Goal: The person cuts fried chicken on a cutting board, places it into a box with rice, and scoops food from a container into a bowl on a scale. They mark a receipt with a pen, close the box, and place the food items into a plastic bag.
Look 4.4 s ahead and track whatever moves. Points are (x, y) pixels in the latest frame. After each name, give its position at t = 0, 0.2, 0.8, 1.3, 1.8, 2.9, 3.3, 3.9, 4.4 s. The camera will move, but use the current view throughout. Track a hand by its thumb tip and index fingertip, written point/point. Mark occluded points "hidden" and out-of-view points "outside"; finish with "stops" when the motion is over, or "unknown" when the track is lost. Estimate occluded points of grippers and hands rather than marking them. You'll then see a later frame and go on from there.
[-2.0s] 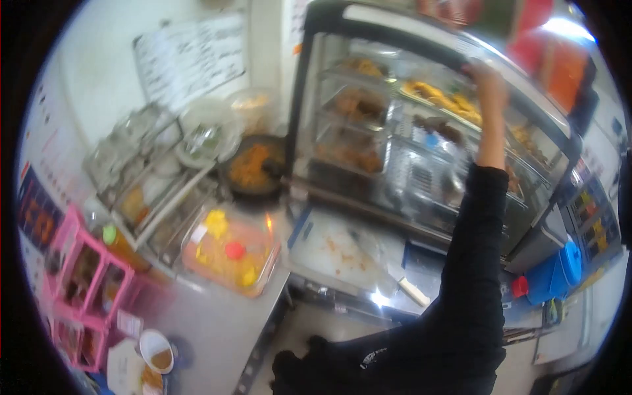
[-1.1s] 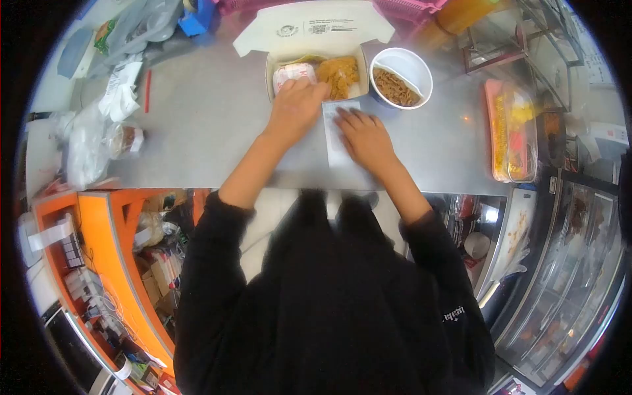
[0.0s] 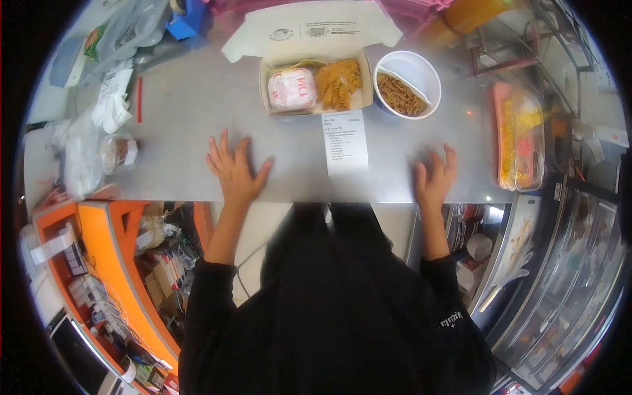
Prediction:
red pen: (139, 99) (139, 99) (139, 99) (135, 111) (374, 165) (355, 156) (364, 158) (373, 155) (381, 157)
left hand: (269, 162)/(247, 142) (275, 170)/(242, 143) (213, 150)/(179, 133) (196, 140)/(177, 123) (276, 175)/(280, 153) (310, 176)/(317, 149) stops
right hand: (421, 163)/(428, 156) (398, 169)/(401, 161) (214, 179)/(198, 153) (139, 97)/(136, 95) (350, 150)/(348, 139) (335, 143)/(337, 141) (349, 142)/(351, 142) (356, 140)/(357, 142) (365, 140)/(366, 140)

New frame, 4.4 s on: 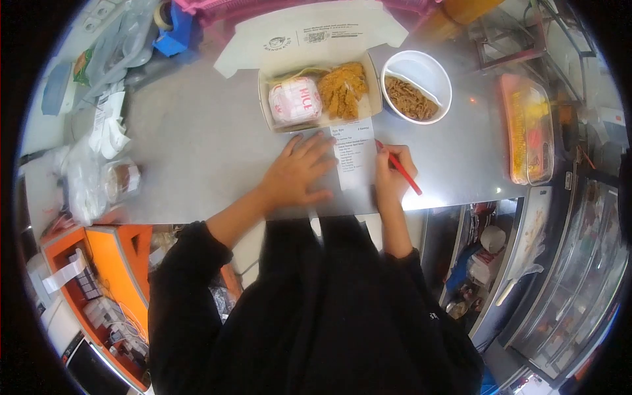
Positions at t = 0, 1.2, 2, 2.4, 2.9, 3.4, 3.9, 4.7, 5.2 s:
red pen: (399, 167) (377, 173) (371, 167) (369, 160) (368, 170) (370, 176) (369, 178) (372, 180) (369, 185)
right hand: (381, 151)/(382, 151) (363, 159)/(365, 160) (365, 159)/(367, 161) (366, 160)/(368, 160) (357, 163)/(361, 162) (357, 167)/(359, 165) (360, 167)/(362, 166) (358, 169)/(360, 168) (353, 173)/(356, 172)

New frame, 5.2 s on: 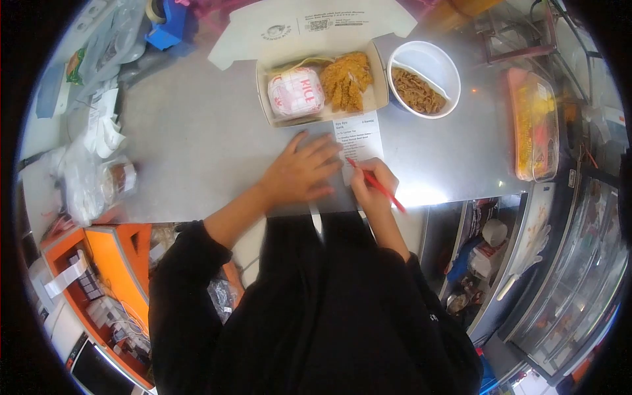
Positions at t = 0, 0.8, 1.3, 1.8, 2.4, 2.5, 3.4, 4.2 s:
red pen: (376, 185) (387, 184) (379, 188) (383, 188) (380, 191) (380, 192) (381, 191) (386, 194)
right hand: (358, 168)/(360, 168) (366, 168)/(369, 167) (361, 172)/(364, 171) (366, 170)/(369, 172) (360, 176)/(363, 177) (360, 176)/(363, 177) (361, 175)/(364, 173) (368, 177)/(371, 177)

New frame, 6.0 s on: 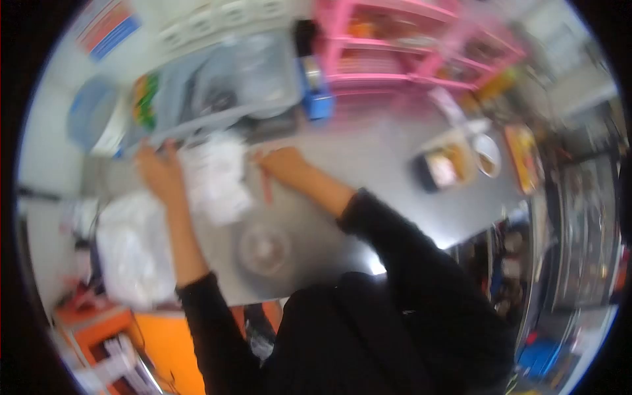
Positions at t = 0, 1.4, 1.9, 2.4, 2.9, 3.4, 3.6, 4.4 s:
orange Mang Katsu takeaway box: (446, 164) (396, 190) (398, 191) (395, 187) (401, 186) (397, 180) (399, 182) (396, 191)
left hand: (168, 141)/(149, 137) (390, 200)/(380, 192) (397, 203)/(370, 191) (391, 197)/(370, 187) (418, 219)/(419, 186) (409, 212)/(413, 192) (415, 217)/(416, 195) (402, 213)/(409, 200)
right hand: (270, 166)/(267, 160) (449, 186)/(448, 175) (441, 182)/(439, 163) (423, 188)/(428, 154) (434, 204)/(424, 188) (429, 200)/(422, 189) (432, 200)/(425, 189) (263, 84)/(262, 80)

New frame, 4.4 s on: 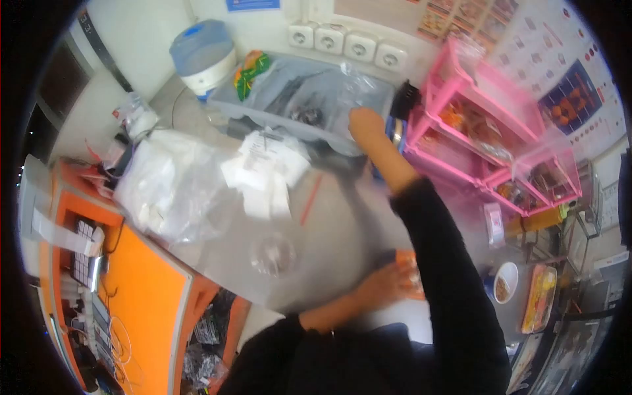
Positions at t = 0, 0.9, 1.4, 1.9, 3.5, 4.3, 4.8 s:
clear plastic bowl lid: (357, 89) (511, 286) (537, 309) (511, 284) hidden hidden hidden
strip of printed label paper: (64, 237) (64, 237) (64, 237) (64, 237) (64, 237) (80, 258) (77, 266)
white printed sticker label: hidden hidden hidden hidden hidden (99, 291) (89, 299)
left hand: (405, 294)/(417, 286) (503, 293)/(502, 290) (542, 324)/(543, 322) (502, 283)/(496, 279) unknown
right hand: (352, 123)/(353, 119) (522, 288)/(518, 281) (537, 327)/(544, 315) (521, 295)/(526, 290) unknown

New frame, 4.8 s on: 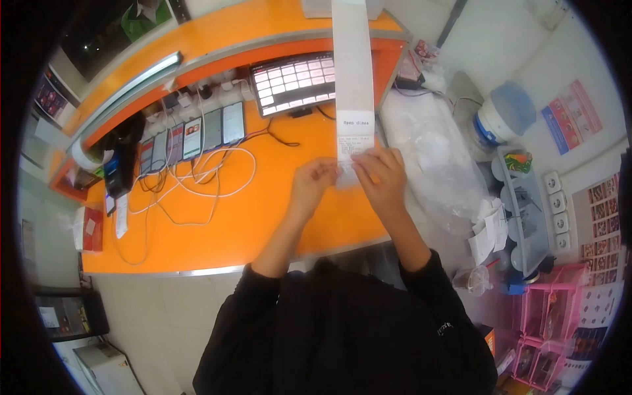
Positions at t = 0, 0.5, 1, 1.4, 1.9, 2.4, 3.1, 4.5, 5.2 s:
strip of printed label paper: (354, 97) (360, 99) (321, 85) (321, 83) (375, 117) (339, 119) (345, 106) (525, 273) (525, 273)
white printed sticker label: (355, 146) (385, 137) (490, 394) hidden hidden hidden hidden (495, 394) (495, 394)
white printed sticker label: (348, 174) (348, 174) (348, 174) (348, 174) (348, 174) (340, 176) (429, 200) (474, 363) (471, 355)
left hand: (337, 171)/(338, 166) (333, 170)/(334, 160) (307, 140)/(304, 131) (307, 140)/(310, 130) (356, 183)/(358, 172) (333, 192)/(335, 190) (314, 179)/(316, 174) (474, 354)/(486, 353) (475, 351)/(481, 352)
right hand: (357, 169)/(357, 159) (392, 141)/(391, 141) outside (482, 392)/(484, 394) (459, 278)/(475, 252) (350, 185)/(348, 176) (451, 218)/(444, 216) (481, 371)/(485, 368) (477, 364)/(475, 364)

